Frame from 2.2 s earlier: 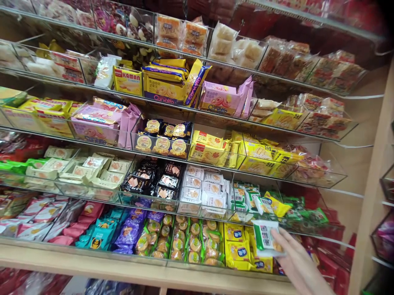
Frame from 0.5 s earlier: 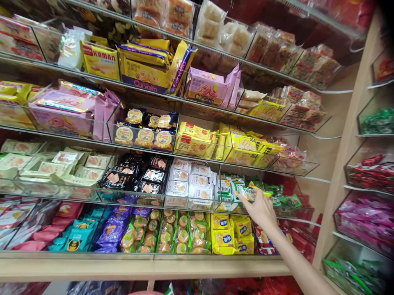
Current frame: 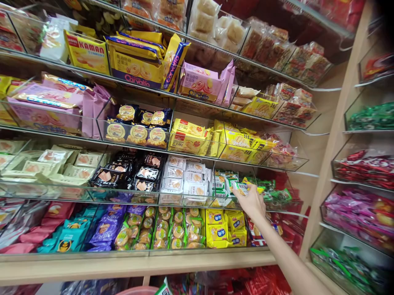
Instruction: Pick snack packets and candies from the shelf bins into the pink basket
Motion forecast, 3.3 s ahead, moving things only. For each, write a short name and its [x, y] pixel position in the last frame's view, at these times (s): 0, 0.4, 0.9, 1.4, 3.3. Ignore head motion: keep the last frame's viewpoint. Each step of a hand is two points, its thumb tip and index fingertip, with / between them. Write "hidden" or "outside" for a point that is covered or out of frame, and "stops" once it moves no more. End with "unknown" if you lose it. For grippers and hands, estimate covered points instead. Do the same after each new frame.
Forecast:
green and white snack packet: hidden hidden [168, 280] outside hidden
green and white snack packet: [240, 188] [244, 188] [222, 214] [178, 275] outside
right hand: [235, 187]/[247, 185] [238, 187]/[252, 183] [215, 224]/[230, 208] [168, 290]/[187, 255] outside

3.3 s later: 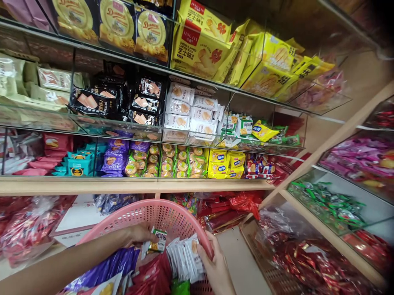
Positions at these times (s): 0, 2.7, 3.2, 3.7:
green and white snack packet: [246, 126] [245, 124] [248, 125] [242, 139]
right hand: [202, 244]/[204, 231] [240, 126]/[256, 115] [247, 123]/[264, 114] [237, 143]/[258, 125]

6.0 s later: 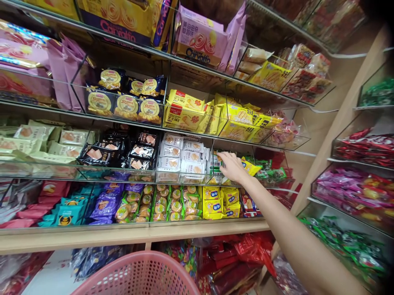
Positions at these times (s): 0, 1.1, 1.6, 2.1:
green and white snack packet: hidden [216, 161] [239, 195] [188, 272]
right hand: [223, 165]/[216, 154] [219, 162]/[218, 160] [231, 193]/[234, 188] [190, 258]/[185, 258]

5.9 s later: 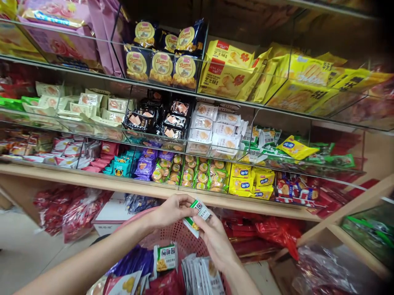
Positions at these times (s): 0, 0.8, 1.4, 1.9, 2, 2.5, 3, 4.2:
green and white snack packet: [197, 216] [164, 257] hidden hidden hidden hidden [166, 261] hidden
green and white snack packet: hidden hidden hidden hidden hidden [269, 130] [221, 210] [163, 260]
left hand: [202, 212]/[201, 207] [172, 258]/[170, 248] [172, 245]/[172, 240] unknown
right hand: [196, 215]/[195, 206] [223, 237]/[224, 228] [268, 143]/[270, 134] [250, 138]/[247, 127] [250, 138]/[249, 128] [266, 135]/[271, 130] [221, 204]/[220, 197] [174, 244]/[184, 229]

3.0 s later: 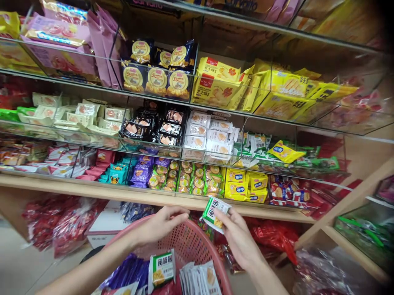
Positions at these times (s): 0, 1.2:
green and white snack packet: [216, 215] [160, 269]
left hand: [189, 216]/[192, 216] [162, 265]/[162, 257]
right hand: [216, 209]/[215, 202] [171, 252]/[181, 236]

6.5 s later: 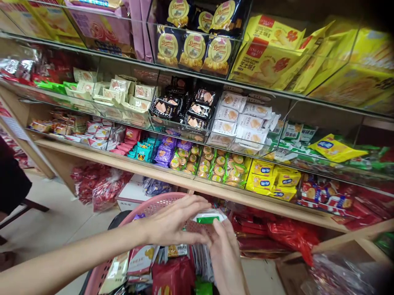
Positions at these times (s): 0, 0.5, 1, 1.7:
green and white snack packet: [208, 218] [181, 222] [177, 230] [179, 245]
left hand: [205, 243]/[216, 212] [190, 217]/[191, 212] [182, 224]/[182, 219] [183, 237]/[182, 234]
right hand: [217, 220]/[217, 209] [203, 230]/[197, 227] [206, 237]/[210, 228] [193, 246]/[194, 230]

